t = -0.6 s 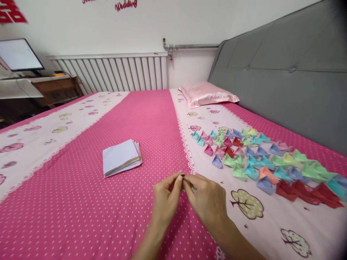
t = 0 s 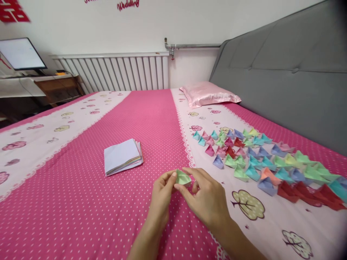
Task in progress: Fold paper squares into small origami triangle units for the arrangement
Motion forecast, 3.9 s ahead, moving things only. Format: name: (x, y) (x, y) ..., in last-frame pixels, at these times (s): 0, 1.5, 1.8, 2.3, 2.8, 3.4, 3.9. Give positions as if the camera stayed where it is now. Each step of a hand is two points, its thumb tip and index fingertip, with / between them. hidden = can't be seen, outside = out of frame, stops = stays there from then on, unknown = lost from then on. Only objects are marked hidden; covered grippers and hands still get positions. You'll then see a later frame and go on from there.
light green origami unit: (183, 178) (214, 162) (227, 172) stops
left hand: (177, 173)/(182, 171) (174, 167)/(171, 162) (177, 168)/(173, 164) (175, 168)/(173, 164) (166, 167)/(164, 162) (134, 164)/(130, 160) (136, 163)/(131, 160)
right hand: (180, 185)/(183, 171) (225, 168)/(221, 168) (242, 176)/(238, 177) (242, 174)/(237, 175) (249, 164)/(244, 157) (250, 174)/(246, 169) (254, 175)/(252, 172)

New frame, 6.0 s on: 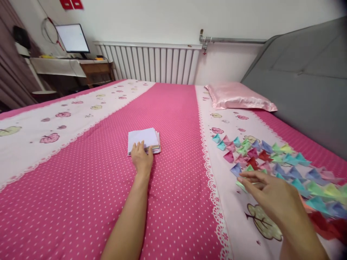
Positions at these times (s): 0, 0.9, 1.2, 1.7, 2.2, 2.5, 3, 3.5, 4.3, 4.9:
lavender paper square: (143, 139) (142, 140) (142, 138) (195, 154) (209, 180) (206, 179) (200, 178) (203, 182) (206, 181) (207, 182)
left hand: (150, 146)/(143, 140) (150, 148)/(144, 143) (146, 148)/(145, 144) (200, 169)/(203, 163) (214, 188)/(215, 175) (203, 188)/(205, 170) (200, 183)/(194, 166) (181, 164)/(171, 154) (208, 190)/(198, 168) (190, 171)/(188, 162)
right hand: (241, 179)/(241, 177) (232, 180)/(234, 178) (232, 179)/(233, 177) (237, 176)/(234, 175) (217, 164)/(215, 153) (193, 175)/(194, 161) (197, 175)/(203, 163) (211, 166)/(213, 162) (222, 161)/(215, 161) (220, 180)/(222, 163)

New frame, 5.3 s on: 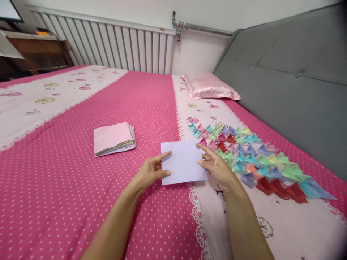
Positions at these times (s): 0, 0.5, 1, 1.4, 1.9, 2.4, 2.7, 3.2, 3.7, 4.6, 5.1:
lavender paper square: (183, 162) (177, 162) (177, 158) (178, 162) (176, 166) (176, 165) (175, 166) (185, 153) (165, 161) (174, 157) (180, 172)
left hand: (172, 173)/(172, 152) (168, 165)/(166, 151) (166, 162)/(167, 157) (166, 160)/(166, 157) (170, 164)/(171, 161) (161, 154)/(166, 158) (159, 153)/(165, 157) (154, 150)/(159, 150) (159, 156)/(165, 154) (174, 168)/(181, 160) (178, 179)/(186, 182)
right hand: (200, 160)/(198, 144) (191, 162)/(189, 150) (189, 160)/(188, 154) (190, 158)/(189, 157) (181, 164)/(178, 162) (198, 153)/(196, 156) (191, 156)/(188, 155) (197, 155)/(197, 152) (179, 174)/(166, 173) (178, 165)/(181, 151) (178, 167)/(183, 146)

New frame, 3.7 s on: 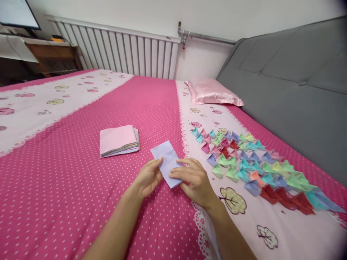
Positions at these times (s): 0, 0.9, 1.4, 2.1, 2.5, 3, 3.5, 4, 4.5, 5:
lavender paper square: (169, 164) (178, 161) (183, 176) (183, 173) (182, 177) (182, 178) (182, 177) (182, 178) (183, 179) (185, 177)
left hand: (164, 159)/(169, 157) (178, 171)/(185, 163) (182, 182)/(190, 186) (180, 165)/(184, 171) (176, 165)/(178, 179) (173, 165)/(174, 180) (173, 167)/(175, 180) (173, 167)/(174, 180) (173, 167)/(172, 183) (160, 160)/(170, 166)
right hand: (182, 177)/(170, 176) (181, 168)/(185, 155) (182, 171)/(187, 149) (192, 160)/(189, 164) (190, 164)/(188, 168) (189, 163)/(188, 168) (178, 168)/(179, 169) (188, 164)/(186, 172) (189, 162)/(188, 173) (194, 160)/(192, 170)

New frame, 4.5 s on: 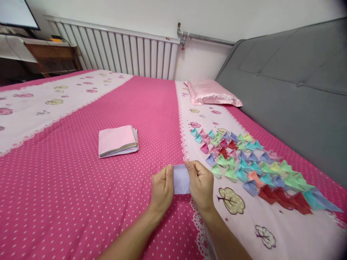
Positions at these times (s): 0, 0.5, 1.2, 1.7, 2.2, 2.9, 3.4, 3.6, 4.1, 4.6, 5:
lavender paper square: (182, 179) (184, 177) (183, 177) (181, 172) (168, 167) (167, 163) (167, 160) (167, 159) (168, 159) (169, 156) (169, 155)
left hand: (172, 167)/(171, 183) (159, 160)/(169, 167) (169, 161)/(194, 174) (173, 166)/(189, 172) (157, 155)/(176, 156) (158, 156)/(167, 149) (159, 157)/(170, 150) (162, 158)/(173, 154) (176, 170)/(178, 158) (175, 165)/(177, 161) (167, 158)/(172, 158)
right hand: (188, 162)/(187, 173) (192, 161)/(191, 170) (184, 168)/(188, 158) (177, 175)/(182, 155) (179, 173)/(172, 175) (187, 169)/(179, 169) (181, 172)/(178, 168) (181, 168)/(179, 166) (180, 167)/(189, 160) (183, 166)/(187, 164) (183, 165)/(184, 160)

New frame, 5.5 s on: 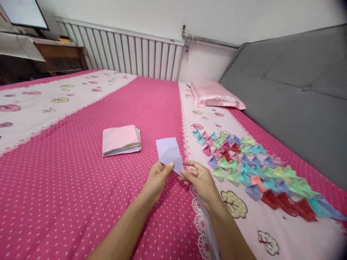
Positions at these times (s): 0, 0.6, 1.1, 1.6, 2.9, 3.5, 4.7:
lavender paper square: (170, 155) (182, 172) (185, 171) (185, 174) (178, 178) (176, 174) (113, 250)
left hand: (174, 162)/(178, 158) (184, 173)/(188, 170) (182, 171)/(186, 167) (182, 173)/(185, 174) (178, 167)/(178, 173) (173, 163)/(173, 170) (101, 245)/(109, 232)
right hand: (181, 169)/(183, 164) (194, 161)/(192, 156) (197, 160)/(198, 154) (196, 164)/(193, 154) (189, 170)/(185, 173) (198, 163)/(193, 169) outside/(268, 242)

